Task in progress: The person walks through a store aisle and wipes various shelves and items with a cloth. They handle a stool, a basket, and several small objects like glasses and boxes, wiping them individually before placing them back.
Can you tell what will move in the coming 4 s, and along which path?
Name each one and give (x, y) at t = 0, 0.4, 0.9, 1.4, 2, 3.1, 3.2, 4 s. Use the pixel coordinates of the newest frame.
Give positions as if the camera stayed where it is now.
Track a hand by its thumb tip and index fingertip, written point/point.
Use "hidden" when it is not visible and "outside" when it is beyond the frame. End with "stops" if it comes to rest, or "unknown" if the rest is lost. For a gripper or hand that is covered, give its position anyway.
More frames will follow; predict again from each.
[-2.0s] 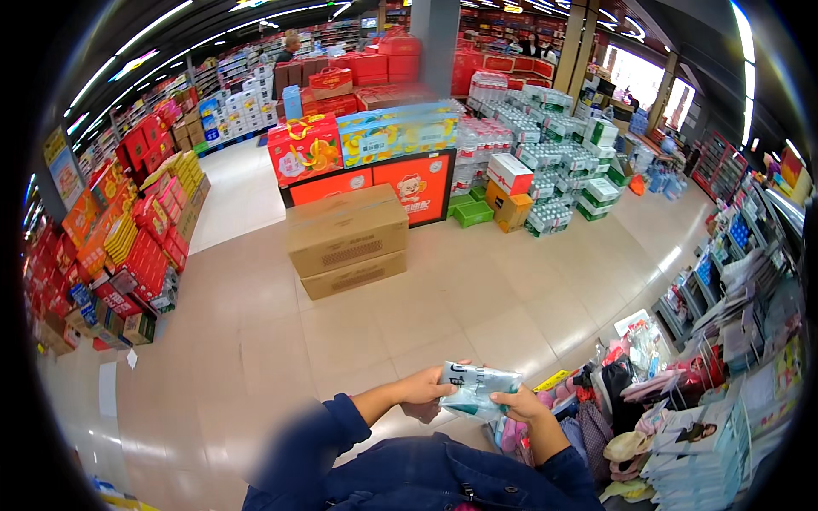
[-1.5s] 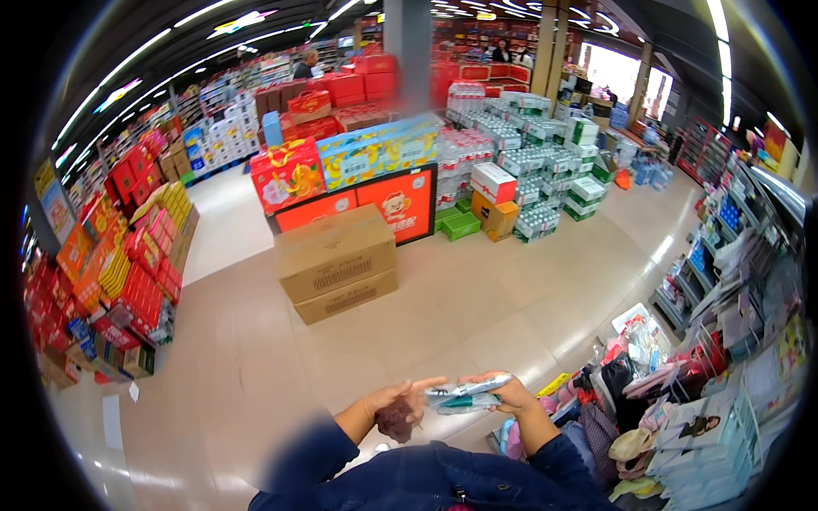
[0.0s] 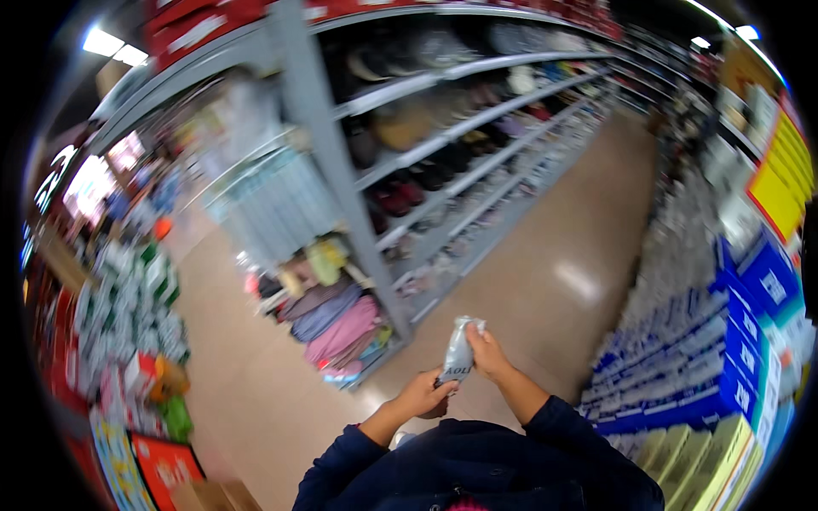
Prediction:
white and teal plastic packet: (458, 354) (518, 308) (567, 279) (611, 220) (648, 252) outside outside (214, 411)
dark brown cloth: (435, 409) (503, 344) (560, 278) (593, 232) (622, 246) (454, 489) (440, 497) (235, 403)
left hand: (457, 385)/(455, 381) (497, 312)/(506, 304) (562, 275)/(580, 258) (610, 222)/(606, 221) (641, 253)/(638, 257) outside outside (221, 409)/(220, 409)
right hand: (467, 325)/(457, 334) (522, 291)/(513, 296) (564, 265)/(557, 268) (610, 217)/(608, 220) (649, 245)/(647, 250) (457, 498)/(446, 506) (441, 506)/outside (213, 404)/(220, 410)

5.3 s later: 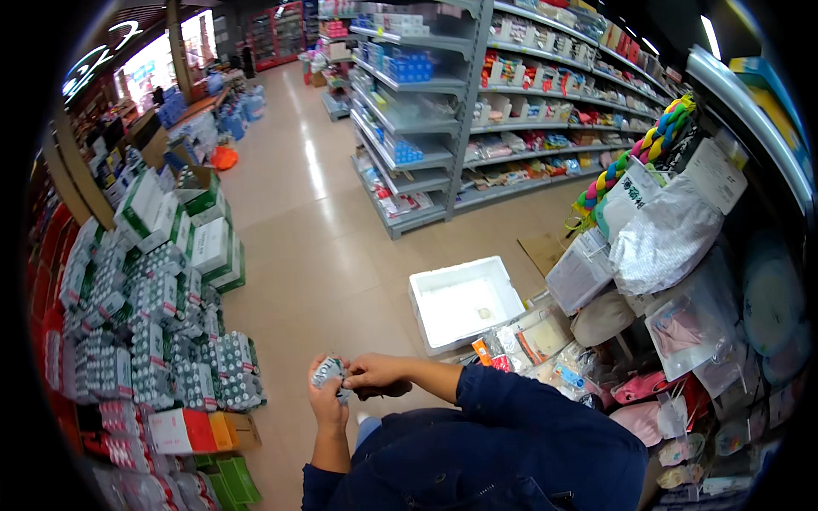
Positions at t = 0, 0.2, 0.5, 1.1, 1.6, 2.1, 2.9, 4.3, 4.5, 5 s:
white and teal plastic packet: (330, 374) (317, 312) (326, 224) (371, 160) (415, 136) (483, 131) (511, 158) (532, 175) (544, 172) (573, 196)
dark brown cloth: (387, 388) (357, 338) (369, 260) (454, 224) (463, 175) (516, 199) (513, 251) (512, 254) (531, 244) (562, 218)
left hand: (338, 377)/(325, 354) (325, 311)/(316, 297) (335, 226)/(332, 217) (381, 164)/(377, 160) (422, 140)/(422, 138) (486, 134)/(487, 131) (511, 163)/(513, 162) (535, 179)/(534, 177) (547, 176)/(546, 174) (583, 193)/(580, 198)
right hand: (344, 383)/(361, 387) (327, 323)/(344, 329) (353, 240)/(363, 251) (464, 207)/(456, 212) (478, 172)/(473, 170) (524, 197)/(523, 197) (522, 255)/(525, 256) (523, 259)/(525, 262) (542, 248)/(543, 251) (576, 223)/(567, 222)

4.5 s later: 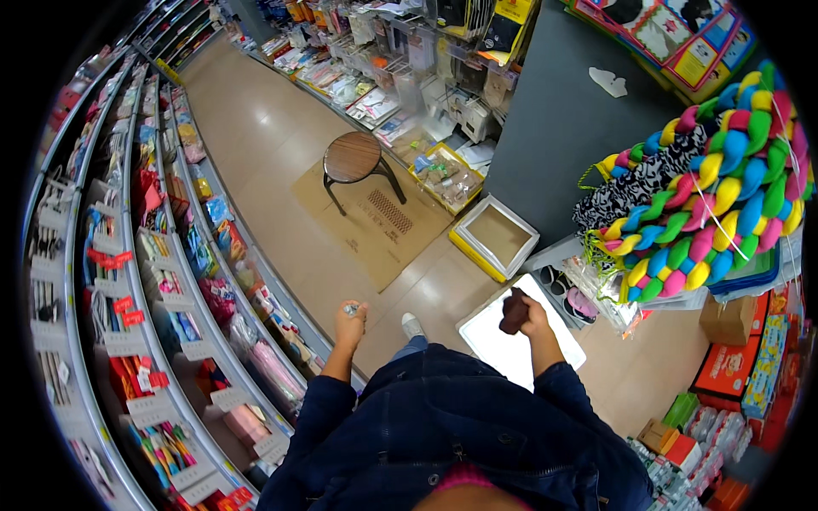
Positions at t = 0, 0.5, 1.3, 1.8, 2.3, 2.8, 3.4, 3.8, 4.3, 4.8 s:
white and teal plastic packet: (351, 309) (402, 247) (450, 219) (456, 227) (462, 218) (452, 225) (454, 231) (486, 255) (509, 228) (509, 228)
dark brown cloth: (514, 312) (470, 269) (463, 233) (469, 254) (470, 243) (444, 258) (453, 275) (480, 293) (503, 273) (482, 278)
left hand: (365, 304)/(360, 307) (400, 225)/(409, 231) (453, 182)/(460, 201) (459, 215)/(462, 219) (462, 211)/(462, 211) (451, 215)/(446, 223) (460, 219)/(464, 220) (428, 231)/(427, 235) (366, 281)/(361, 281) (387, 255)/(384, 252)
right hand: (522, 296)/(513, 290) (476, 243)/(464, 256) (461, 199)/(452, 205) (473, 215)/(467, 226) (473, 208)/(466, 218) (452, 226)/(445, 231) (454, 249)/(448, 251) (481, 265)/(478, 272) (503, 260)/(505, 270) (478, 258)/(486, 272)

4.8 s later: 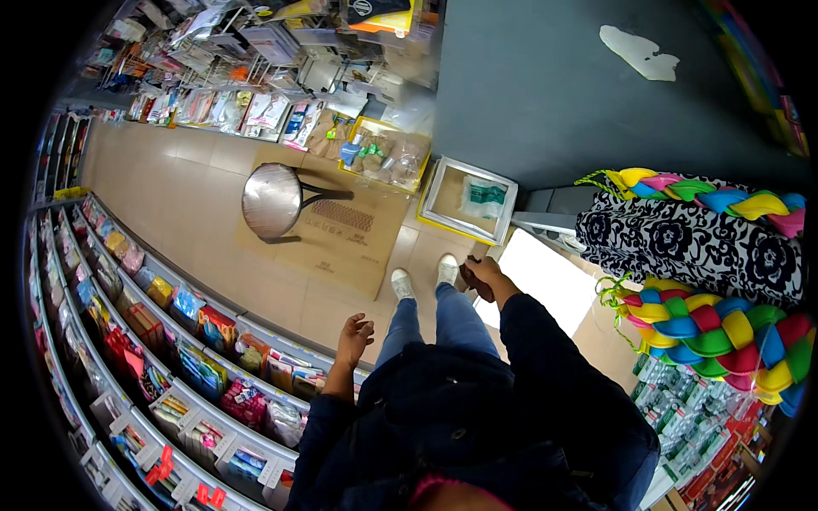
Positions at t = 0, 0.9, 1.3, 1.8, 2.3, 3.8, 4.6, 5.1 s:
dark brown cloth: (477, 278) (440, 247) (349, 220) (286, 272) (218, 337) hidden (244, 290) (241, 312)
left hand: (370, 324)/(365, 315) (302, 322)/(307, 325) (262, 316)/(265, 317) (180, 296)/(188, 290) (186, 301)/(179, 309) (227, 357)/(234, 360) (226, 327)/(238, 321) (236, 325)/(238, 313)
right hand: (465, 262)/(478, 266) (417, 235)/(428, 241) (336, 218)/(338, 213) (243, 305)/(240, 309) (216, 338)/(222, 341) (235, 244)/(241, 243) (233, 298)/(240, 301) (233, 315)/(234, 316)

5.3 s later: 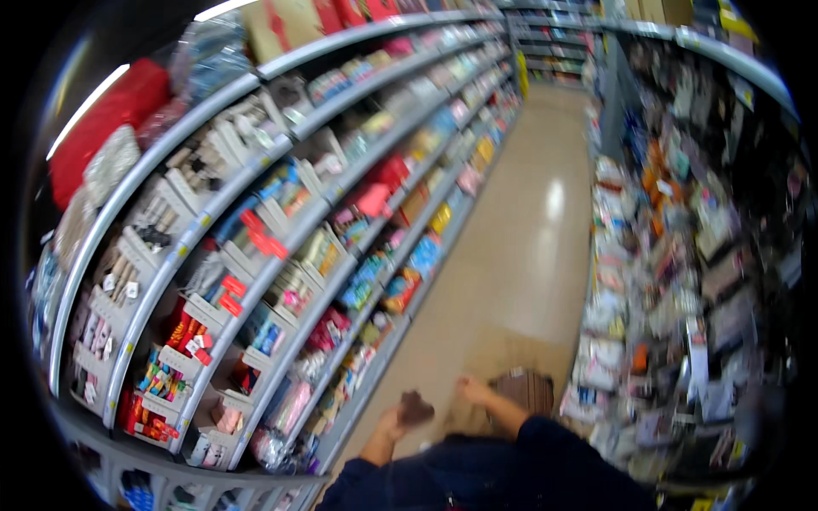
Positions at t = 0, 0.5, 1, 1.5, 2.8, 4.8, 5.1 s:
dark brown cloth: (414, 410) (362, 455) (347, 502) outside outside (467, 149) (490, 119)
round wooden stool with black legs: (521, 395) (521, 395) (516, 386) (440, 378) (365, 435) (523, 120) (530, 99)
left hand: (407, 402)/(414, 402) (355, 446)/(363, 443) (338, 501)/(341, 498) outside/(352, 509) (321, 493)/(328, 489) (463, 146)/(466, 144) (485, 115)/(490, 115)
right hand: (455, 389)/(453, 385) (544, 432)/(549, 434) (544, 406)/(547, 410) (469, 390)/(476, 392) (385, 416)/(402, 407) (546, 144)/(548, 151) (554, 123)/(556, 129)

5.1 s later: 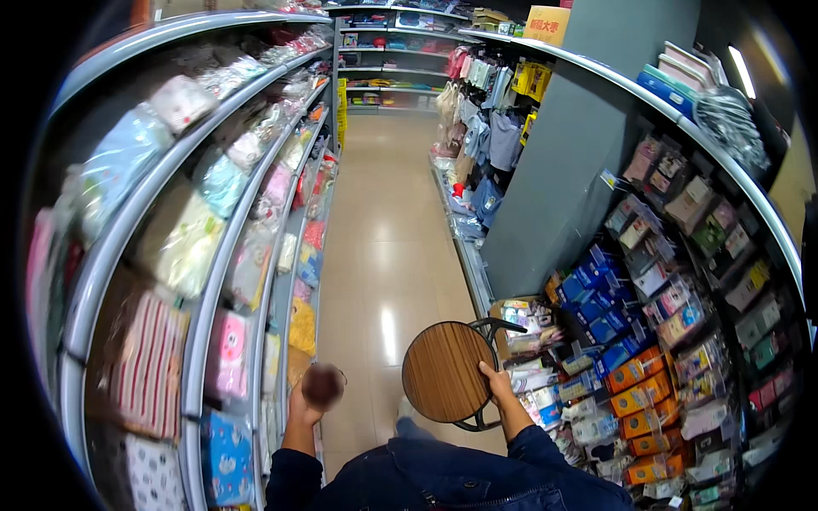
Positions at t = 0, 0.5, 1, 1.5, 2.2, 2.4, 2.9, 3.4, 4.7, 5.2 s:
dark brown cloth: (322, 385) (314, 282) (332, 175) (339, 155) (358, 106) (358, 108) (363, 106) (372, 88) (429, 83) hidden
round wooden stool with black legs: (449, 372) (416, 254) (406, 183) (403, 147) (400, 113) (399, 109) (398, 99) (401, 87) (453, 84) (468, 99)
left hand: (306, 373)/(317, 369) (302, 275)/(312, 269) (324, 168)/(331, 167) (333, 150)/(338, 149) (353, 102)/(357, 101) (354, 105)/(358, 105) (359, 105)/(361, 104) (370, 86)/(372, 87) (429, 81)/(431, 83) (443, 88)/(443, 90)
right hand: (480, 363)/(479, 365) (440, 241)/(438, 251) (424, 173)/(426, 184) (416, 139)/(416, 147) (411, 107)/(411, 113) (410, 104)/(410, 110) (407, 92)/(408, 97) (410, 83)/(409, 87) (459, 84)/(458, 87) (473, 99)/(472, 103)

